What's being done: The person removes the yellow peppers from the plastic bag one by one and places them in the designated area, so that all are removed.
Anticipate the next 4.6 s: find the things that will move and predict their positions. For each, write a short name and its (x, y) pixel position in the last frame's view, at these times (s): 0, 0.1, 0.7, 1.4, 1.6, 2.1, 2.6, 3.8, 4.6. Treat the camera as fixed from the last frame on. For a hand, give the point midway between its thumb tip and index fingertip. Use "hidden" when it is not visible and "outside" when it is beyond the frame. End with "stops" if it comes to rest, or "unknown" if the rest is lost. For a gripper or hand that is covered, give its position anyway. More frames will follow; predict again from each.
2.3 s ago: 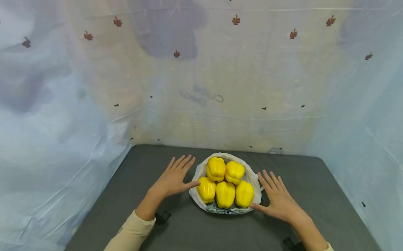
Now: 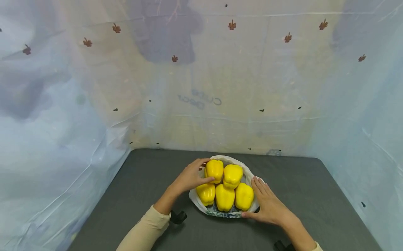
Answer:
yellow bell pepper: (215, 170) (214, 169) (206, 164) (196, 160) (194, 160) (189, 161) (187, 164) stops
left hand: (210, 170) (210, 169) (202, 164) (191, 160) (189, 159) (184, 161) (182, 163) (182, 166) (190, 164)

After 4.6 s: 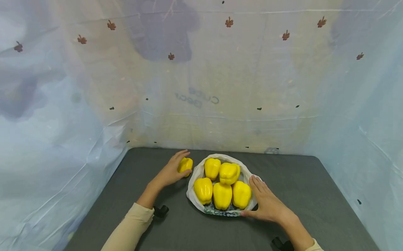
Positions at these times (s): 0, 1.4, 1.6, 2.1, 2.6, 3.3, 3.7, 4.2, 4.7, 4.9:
yellow bell pepper: (229, 174) (229, 174) (229, 174) (229, 173) (229, 174) (227, 172) (221, 168) (211, 163) (201, 161) (197, 160)
left hand: (188, 162) (220, 168) (221, 168) (223, 169) (223, 169) (222, 169) (216, 166) (205, 162) (196, 161) (192, 160)

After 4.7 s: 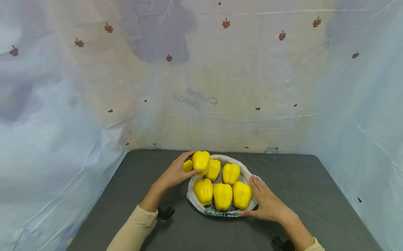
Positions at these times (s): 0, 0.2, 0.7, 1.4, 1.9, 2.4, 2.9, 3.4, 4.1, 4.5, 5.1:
yellow bell pepper: (201, 162) (197, 161) (185, 161) (173, 159) (168, 159) (167, 163) (167, 165) stops
left hand: (195, 162) (192, 161) (181, 161) (167, 158) (163, 160) (162, 163) (161, 165) (162, 165) (162, 165) (161, 163) (170, 164)

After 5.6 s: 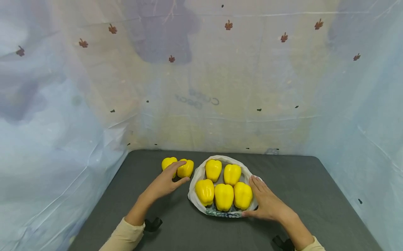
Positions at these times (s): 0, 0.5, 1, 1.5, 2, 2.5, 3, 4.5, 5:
yellow bell pepper: (205, 192) (205, 192) (205, 192) (205, 192) (205, 191) (206, 191) (205, 190) (190, 182) (180, 177)
left hand: (185, 171) (196, 181) (201, 189) (202, 191) (203, 192) (203, 193) (202, 191) (185, 183) (175, 178)

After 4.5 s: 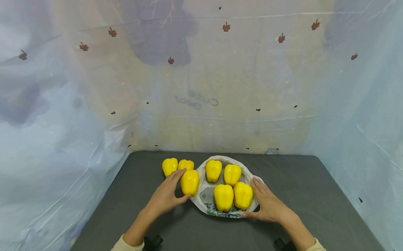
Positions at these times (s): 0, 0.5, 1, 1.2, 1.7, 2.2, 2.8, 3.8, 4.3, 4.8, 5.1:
yellow bell pepper: (190, 183) (181, 177) (172, 173) (169, 172) (162, 168) (154, 165) (151, 167) (153, 169) stops
left hand: (185, 183) (175, 179) (167, 175) (163, 174) (156, 170) (148, 167) (146, 167) (148, 169) (148, 169) (149, 168) (152, 168)

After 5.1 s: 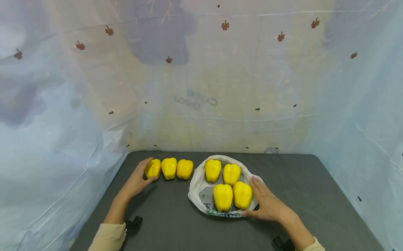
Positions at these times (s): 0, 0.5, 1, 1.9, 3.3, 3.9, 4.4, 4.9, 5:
yellow bell pepper: (223, 197) (223, 197) (223, 197) (223, 197) (224, 197) (223, 196) (219, 193) (210, 188) (208, 187)
left hand: (151, 169) (167, 171) (183, 176) (207, 188) (220, 196) (220, 196) (215, 193) (206, 189) (204, 188)

